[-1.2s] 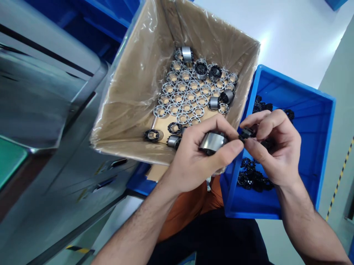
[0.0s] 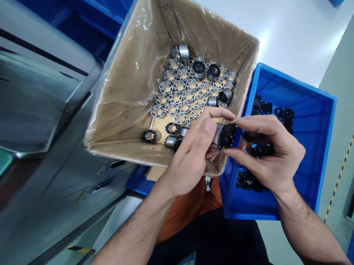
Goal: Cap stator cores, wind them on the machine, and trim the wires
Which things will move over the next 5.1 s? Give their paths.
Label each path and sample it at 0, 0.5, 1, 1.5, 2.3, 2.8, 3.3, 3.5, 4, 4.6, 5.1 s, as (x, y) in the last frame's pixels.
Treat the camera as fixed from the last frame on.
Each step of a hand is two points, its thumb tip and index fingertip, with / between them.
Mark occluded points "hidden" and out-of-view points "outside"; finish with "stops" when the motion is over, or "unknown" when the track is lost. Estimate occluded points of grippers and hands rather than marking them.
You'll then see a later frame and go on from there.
steel stator core: (218, 136) (217, 137) (219, 136) (221, 137) (212, 140) (211, 136) (215, 115) stops
steel stator core: hidden hidden hidden hidden hidden hidden hidden hidden (194, 94) (214, 130) (216, 133)
steel stator core: hidden hidden hidden hidden hidden hidden hidden hidden (201, 123) (213, 152) (215, 157)
black plastic end cap: (261, 149) (258, 149) (257, 147) (260, 149) (264, 156) (257, 155) (262, 125) (255, 127) (256, 134) (228, 132) (227, 135)
black plastic end cap: hidden hidden hidden hidden hidden hidden hidden hidden (289, 155) (262, 150) (261, 149)
left hand: (210, 118)/(236, 123) (203, 121)/(233, 126) (206, 118)/(232, 126) (208, 120)/(234, 129) (206, 116)/(234, 128) (223, 129)/(232, 127) (202, 125)/(196, 112) (193, 120)/(196, 114) (210, 120)/(204, 105) (212, 109)/(228, 122) (219, 130)/(235, 123)
right hand: (216, 156)/(229, 130) (219, 154)/(226, 133) (219, 153)/(225, 135) (225, 148)/(223, 141) (221, 156)/(223, 144) (222, 155)/(225, 129) (260, 123)/(258, 116) (251, 123)/(248, 111) (245, 159)/(250, 125) (224, 149)/(230, 129) (222, 153)/(226, 136)

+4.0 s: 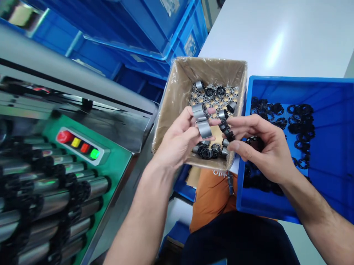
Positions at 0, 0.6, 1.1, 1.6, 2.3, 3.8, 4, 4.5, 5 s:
steel stator core: (199, 112) (208, 132) (202, 134) (205, 135) (216, 148) (207, 136) (210, 131) (182, 108) (182, 108)
steel stator core: (204, 130) (214, 150) (213, 152) (217, 152) hidden hidden hidden hidden hidden
black plastic end cap: (227, 131) (219, 134) (220, 136) (221, 137) hidden hidden hidden hidden hidden
black plastic end cap: (254, 143) (246, 143) (244, 143) (241, 143) (235, 144) (224, 135) hidden hidden hidden
left hand: (208, 127)/(206, 118) (208, 120)/(225, 127) (213, 133)/(227, 126) (208, 138)/(226, 123) (248, 157)/(230, 152) (228, 139)/(227, 127) (220, 134)/(214, 123) (221, 136)/(217, 124) (221, 133)/(217, 119)
right hand: (222, 148)/(221, 126) (220, 146)/(219, 131) (219, 149)/(216, 136) (213, 153)/(220, 133) (240, 136)/(218, 129) (230, 126)/(224, 127) (269, 119)/(271, 116) (280, 160)/(275, 149) (282, 154)/(281, 147)

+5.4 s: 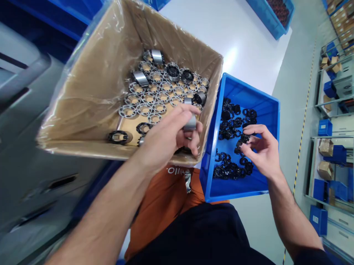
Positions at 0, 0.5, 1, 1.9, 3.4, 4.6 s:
steel stator core: (190, 123) (187, 131) (193, 130) (170, 120) (196, 126) (190, 116)
black plastic end cap: (243, 143) (204, 127) (198, 129) hidden (194, 127) hidden
black plastic end cap: hidden (222, 124) (216, 130) (204, 126) (210, 129) hidden
left hand: (196, 114)/(196, 116) (187, 121)/(197, 128) (183, 116)/(208, 122) (174, 94)/(182, 91) (215, 127)/(210, 123) unknown
right hand: (236, 143)/(241, 134) (199, 124)/(202, 119) (198, 127)/(202, 128) (191, 138)/(191, 117) (201, 141)/(203, 119) (225, 155)/(224, 153)

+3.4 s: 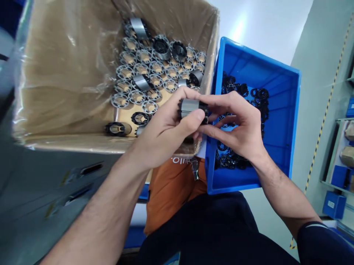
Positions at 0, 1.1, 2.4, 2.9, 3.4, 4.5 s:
steel stator core: (190, 110) (189, 100) (189, 100) hidden hidden hidden
steel stator core: hidden hidden (138, 53) (164, 91) (181, 106) (161, 104)
steel stator core: hidden hidden (154, 86) (168, 121) (180, 129) hidden
black plastic end cap: hidden (238, 138) (247, 124) (193, 105) (190, 106) hidden
black plastic end cap: hidden hidden (264, 122) (226, 99) (219, 113) (226, 104)
right hand: (194, 128)/(194, 99) (231, 143)/(231, 140) (241, 120)/(239, 114) (195, 97)/(194, 88) (195, 106)/(182, 109) (194, 97)/(204, 96)

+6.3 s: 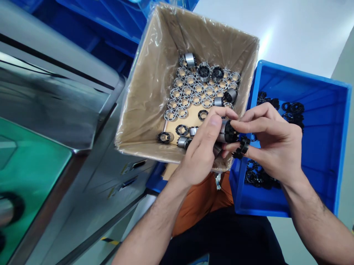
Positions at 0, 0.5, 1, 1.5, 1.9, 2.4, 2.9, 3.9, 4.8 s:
steel stator core: (223, 130) (218, 127) (209, 128) (200, 124) (212, 128) hidden hidden hidden hidden
steel stator core: hidden hidden hidden hidden (185, 119) (210, 122) (223, 127) (224, 126) (216, 121)
black plastic end cap: (242, 148) (255, 142) (281, 155) (275, 153) (269, 151) (255, 146) (247, 140) (265, 137) (251, 151)
black plastic end cap: hidden hidden hidden (257, 162) (270, 155) (229, 131) (231, 128) hidden hidden
black plastic end cap: hidden hidden hidden hidden hidden (258, 124) (255, 126) (250, 124) (223, 123)
left hand: (219, 118)/(237, 123) (237, 129)/(233, 125) (219, 134)/(213, 129) (226, 131)/(214, 120) (222, 120)/(200, 91) (185, 91)/(223, 126) (213, 115)/(237, 108) (209, 113)/(236, 116) (204, 110)/(222, 109)
right hand: (223, 145)/(228, 127) (230, 135)/(224, 126) (260, 148)/(258, 142) (259, 167)/(249, 161) (266, 159)/(262, 154) (226, 124)/(229, 121) (225, 121)/(232, 121) (237, 120)/(232, 110) (220, 146)/(227, 111)

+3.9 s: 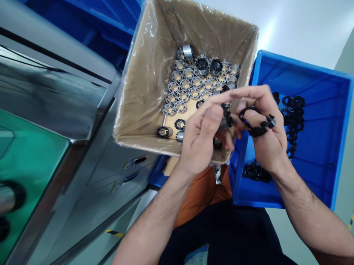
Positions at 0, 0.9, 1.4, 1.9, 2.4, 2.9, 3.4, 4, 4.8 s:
steel stator core: (222, 119) (214, 115) (215, 117) (216, 117) (206, 116) (206, 116) (206, 116) hidden hidden
steel stator core: hidden hidden hidden hidden hidden hidden (188, 85) (214, 120) (201, 118)
black plastic end cap: (262, 127) (247, 141) (244, 139) (244, 138) (275, 137) (265, 136) (256, 135) (266, 127) (263, 147)
black plastic end cap: (247, 115) (218, 112) (222, 115) (224, 115) hidden hidden hidden hidden hidden
black plastic end cap: hidden hidden hidden hidden hidden hidden hidden (236, 116) (218, 118)
black plastic end cap: hidden hidden hidden hidden hidden hidden hidden (271, 98) (255, 123)
left hand: (204, 101)/(234, 107) (199, 98)/(220, 101) (204, 106)/(224, 96) (218, 113)/(231, 96) (204, 123)/(196, 109) (181, 107)/(184, 100) (196, 92)/(194, 88) (225, 105)/(231, 110) (224, 111)/(219, 114)
right hand: (234, 110)/(229, 101) (216, 137)/(222, 99) (216, 134)/(224, 102) (212, 134)/(220, 110) (254, 134)/(259, 120) (243, 152)/(236, 138) (252, 136)/(252, 126) (233, 91)/(247, 78) (217, 133)/(221, 106)

